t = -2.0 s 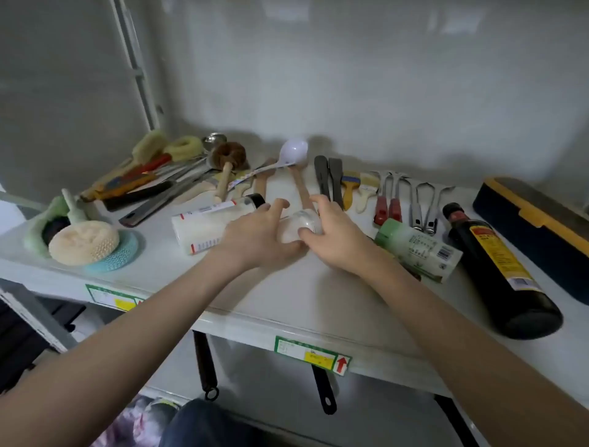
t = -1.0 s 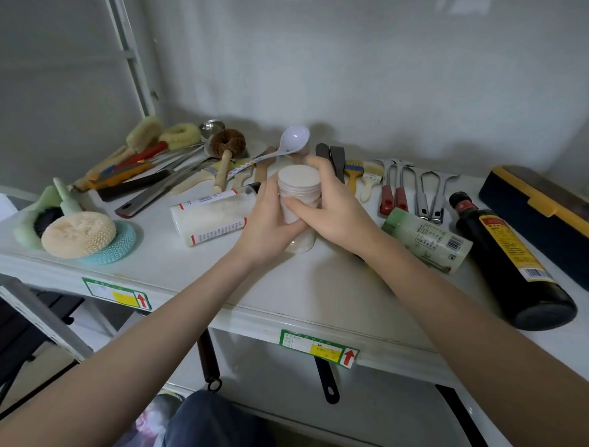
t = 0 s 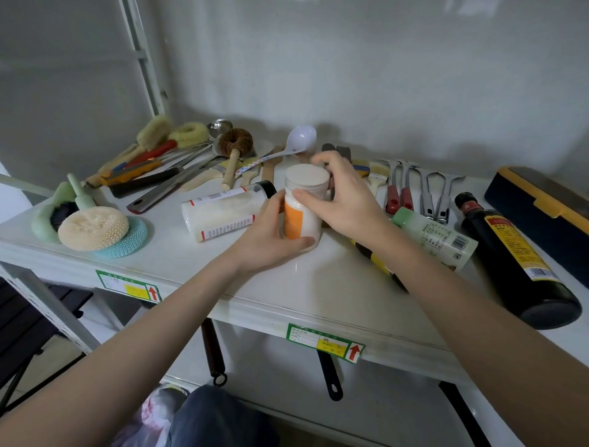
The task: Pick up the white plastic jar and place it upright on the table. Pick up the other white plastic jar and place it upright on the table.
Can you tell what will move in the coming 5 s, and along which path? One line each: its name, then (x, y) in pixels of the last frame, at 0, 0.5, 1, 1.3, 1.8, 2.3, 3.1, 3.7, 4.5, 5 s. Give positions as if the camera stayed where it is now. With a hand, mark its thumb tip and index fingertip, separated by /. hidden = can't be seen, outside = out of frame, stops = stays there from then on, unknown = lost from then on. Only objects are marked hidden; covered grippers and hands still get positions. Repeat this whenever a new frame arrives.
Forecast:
white jar with black lid and red label: (225, 212) (225, 212) (225, 212) (225, 212) (225, 212) (212, 210) (230, 193) (235, 189) stops
left hand: (315, 239)/(295, 193) (322, 240)/(305, 202) (318, 240)/(300, 198) (319, 245)/(300, 193) (249, 217)/(240, 171) (234, 224)/(221, 183) (248, 212)/(231, 180) (249, 225)/(218, 171) (252, 229)/(228, 175) (252, 230)/(229, 177)
right hand: (293, 193)/(308, 165) (288, 194)/(305, 154) (299, 194)/(302, 154) (297, 197)/(302, 153) (260, 170)/(247, 148) (230, 208)/(225, 182) (213, 173)/(218, 139) (227, 167)/(219, 134) (214, 170)/(225, 125) (211, 168)/(219, 136)

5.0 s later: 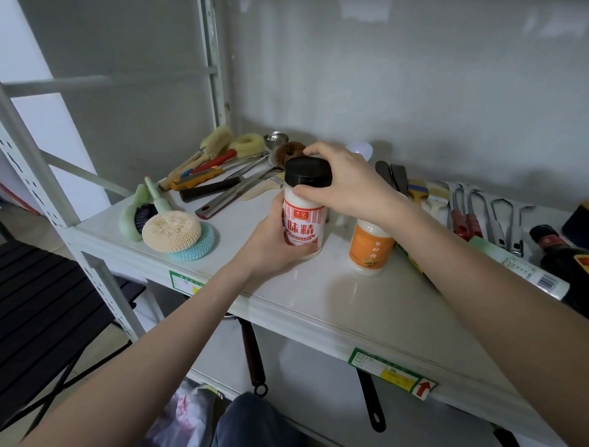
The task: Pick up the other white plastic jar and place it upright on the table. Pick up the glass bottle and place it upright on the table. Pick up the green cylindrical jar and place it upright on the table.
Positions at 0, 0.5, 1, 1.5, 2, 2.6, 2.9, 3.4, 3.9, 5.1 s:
glass sauce bottle with yellow cap: (418, 261) (418, 261) (418, 261) (412, 254) (422, 229) (441, 232) (447, 234) (446, 232) (445, 223) (475, 233)
left hand: (316, 246)/(297, 192) (317, 235)/(286, 173) (407, 208)/(424, 183) (437, 292)/(430, 266) (471, 297)/(439, 266) (494, 301)/(469, 254) (482, 296)/(464, 235) (483, 294)/(461, 243) (481, 288)/(439, 248) (489, 267)/(499, 232)
right hand: (291, 185)/(298, 153) (306, 185)/(315, 140) (433, 173)/(437, 131) (428, 272)/(438, 236) (447, 252)/(469, 210) (495, 227)/(519, 179) (517, 185)/(524, 166) (500, 193)/(498, 167) (462, 231)/(471, 205) (523, 208)/(500, 201)

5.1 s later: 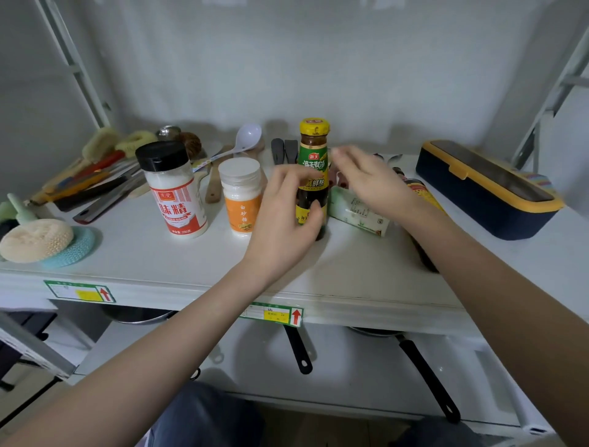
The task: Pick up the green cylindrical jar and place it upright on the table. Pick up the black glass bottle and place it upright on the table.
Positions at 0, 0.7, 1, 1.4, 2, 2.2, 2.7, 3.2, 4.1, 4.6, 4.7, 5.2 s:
green and white cylindrical jar: (356, 210) (356, 202) (367, 198) (381, 206) (383, 206) (386, 207) (383, 206) (378, 203) (399, 207) stops
black glass soy sauce bottle: (424, 207) (424, 207) (424, 207) (424, 207) (424, 207) (424, 207) (424, 207) (424, 207) (424, 207) (432, 220) (432, 220) (458, 193)
left hand: (313, 203)/(316, 174) (352, 242)/(351, 219) (375, 239)/(352, 195) (383, 240)/(374, 194) (379, 239)/(364, 198) (375, 241)/(361, 200) (388, 236)/(369, 199) (382, 237)/(356, 201) (421, 218)/(415, 217) (460, 225)/(425, 214) (460, 227)/(422, 208) (492, 247)/(420, 182)
right hand: (330, 151)/(327, 150) (353, 216)/(359, 192) (351, 208)/(366, 158) (367, 213)/(377, 164) (374, 184)/(379, 167) (382, 188)/(376, 172) (376, 188)/(371, 166) (370, 187)/(373, 164) (426, 176)/(432, 161) (415, 201)/(436, 200) (416, 202)/(432, 206) (452, 196)/(473, 167)

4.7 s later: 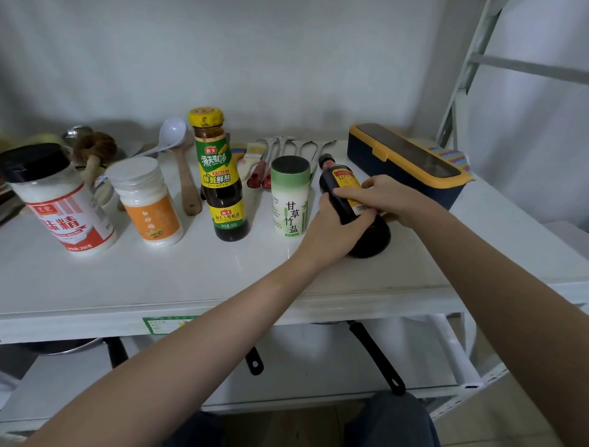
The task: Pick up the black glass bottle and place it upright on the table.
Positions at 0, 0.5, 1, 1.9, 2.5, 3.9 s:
black glass soy sauce bottle: (352, 205) (372, 176) (387, 162) (391, 158) (386, 153) (376, 148)
left hand: (374, 210)/(343, 194) (399, 227)/(335, 167) (380, 244)/(365, 181) (419, 153)/(377, 112) (403, 134)/(385, 101) (392, 139)/(369, 99)
right hand: (334, 188)/(355, 191) (363, 179)/(384, 148) (361, 203)/(380, 160) (354, 230)/(364, 184) (350, 224)/(367, 178) (348, 208)/(365, 169)

